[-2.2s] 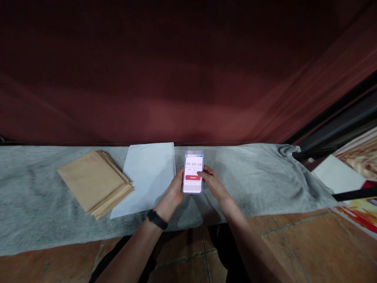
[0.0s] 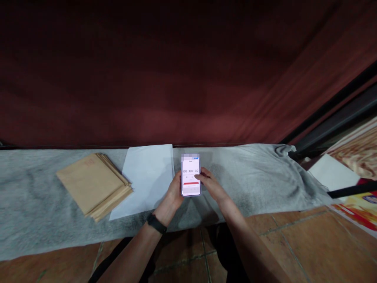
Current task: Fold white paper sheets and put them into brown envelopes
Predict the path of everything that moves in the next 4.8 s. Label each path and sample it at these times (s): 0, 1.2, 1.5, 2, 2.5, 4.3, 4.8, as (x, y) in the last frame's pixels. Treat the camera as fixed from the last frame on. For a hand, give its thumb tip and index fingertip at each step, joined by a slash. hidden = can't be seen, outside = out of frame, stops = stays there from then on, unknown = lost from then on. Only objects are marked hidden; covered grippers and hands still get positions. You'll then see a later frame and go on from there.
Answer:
smartphone in lilac case: (191, 176) (192, 176) (192, 177) (194, 177) (203, 175) (250, 171) (255, 173)
white paper sheet: (147, 178) (147, 178) (147, 178) (147, 178) (147, 178) hidden (149, 170)
right hand: (195, 176)/(194, 173) (193, 180)/(194, 173) (194, 181)/(194, 173) (202, 169)/(197, 173) (210, 167)/(208, 171) (254, 162)/(254, 170) (260, 166)/(257, 171)

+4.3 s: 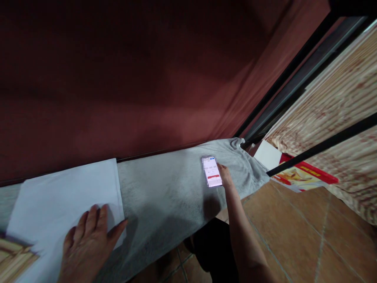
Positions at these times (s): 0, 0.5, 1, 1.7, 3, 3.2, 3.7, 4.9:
white paper sheet: hidden (67, 216) (66, 223) (137, 209) (155, 200) (156, 201) (154, 203) (156, 193)
right hand: (215, 162)/(216, 169) (220, 165)/(219, 169) (168, 187)/(164, 182) (160, 194)/(158, 195) (177, 186)/(177, 179) (179, 186)/(182, 171) (155, 205)/(152, 193) (158, 180)/(163, 168)

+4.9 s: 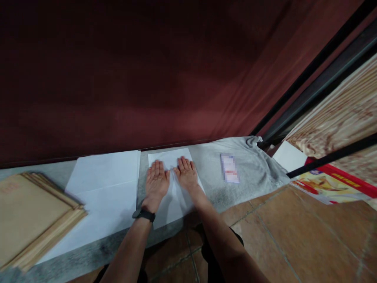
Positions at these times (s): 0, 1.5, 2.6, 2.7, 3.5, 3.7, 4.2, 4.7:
white paper sheet: (173, 179) (174, 183) (180, 187) (181, 185) (180, 179) (181, 183) stops
left hand: (167, 173)/(160, 164) (157, 222)/(171, 207) (160, 209)/(162, 209) (160, 204)/(161, 207) (158, 185)/(157, 192) (158, 184)/(157, 189) (156, 189)/(154, 191) (158, 187)/(155, 188)
right hand: (175, 169)/(179, 160) (200, 190)/(194, 181) (205, 197)/(203, 201) (204, 193)/(202, 197) (201, 180)/(203, 188) (200, 180)/(203, 187) (201, 181)/(202, 185) (201, 182)/(204, 183)

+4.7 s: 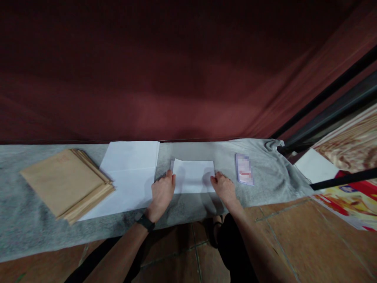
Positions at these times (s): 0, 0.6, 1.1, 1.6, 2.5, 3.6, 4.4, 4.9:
left hand: (173, 176)/(170, 177) (174, 176)/(173, 174) (191, 181)/(185, 168) (183, 176)/(177, 164) (178, 176)/(175, 164) (179, 183)/(175, 170) (180, 175)/(175, 163) (173, 179)/(171, 168)
right hand: (214, 178)/(216, 180) (187, 185)/(189, 173) (196, 181)/(198, 169) (207, 173)/(211, 165) (202, 174)/(208, 164) (208, 178)/(214, 169) (198, 172)/(204, 162) (207, 174)/(215, 165)

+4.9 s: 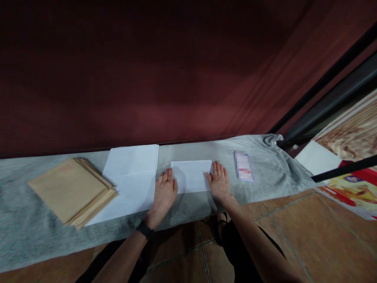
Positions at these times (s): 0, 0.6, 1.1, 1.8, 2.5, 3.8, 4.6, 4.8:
left hand: (174, 181)/(171, 170) (177, 175)/(174, 168) (186, 176)/(181, 167) (173, 173)/(168, 159) (184, 180)/(176, 167) (184, 178)/(181, 166) (191, 191)/(190, 176) (190, 193)/(187, 178)
right hand: (207, 173)/(214, 163) (183, 196)/(186, 176) (208, 169)/(202, 166) (190, 177)/(189, 167) (196, 172)/(201, 162) (191, 172)/(194, 161) (189, 184)/(189, 173) (194, 183)/(196, 170)

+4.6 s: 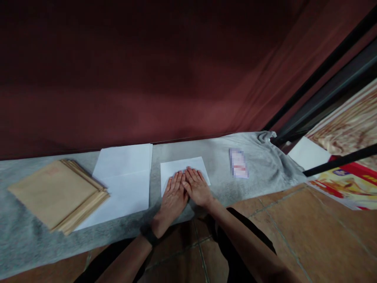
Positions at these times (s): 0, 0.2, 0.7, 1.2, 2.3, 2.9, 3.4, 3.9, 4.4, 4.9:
left hand: (186, 191)/(185, 175) (185, 193)/(182, 177) (171, 194)/(180, 185) (166, 196)/(176, 191) (173, 175)/(167, 165) (180, 175)/(175, 164) (173, 179)/(167, 167) (188, 194)/(186, 179) (185, 198)/(177, 180) (183, 198)/(175, 181)
right hand: (184, 184)/(184, 172) (189, 182)/(192, 169) (198, 178)/(200, 167) (186, 179)/(186, 168) (197, 169)/(202, 161) (187, 172)/(189, 161) (197, 174)/(203, 162) (189, 187)/(189, 174) (198, 185)/(201, 171) (203, 180)/(206, 168)

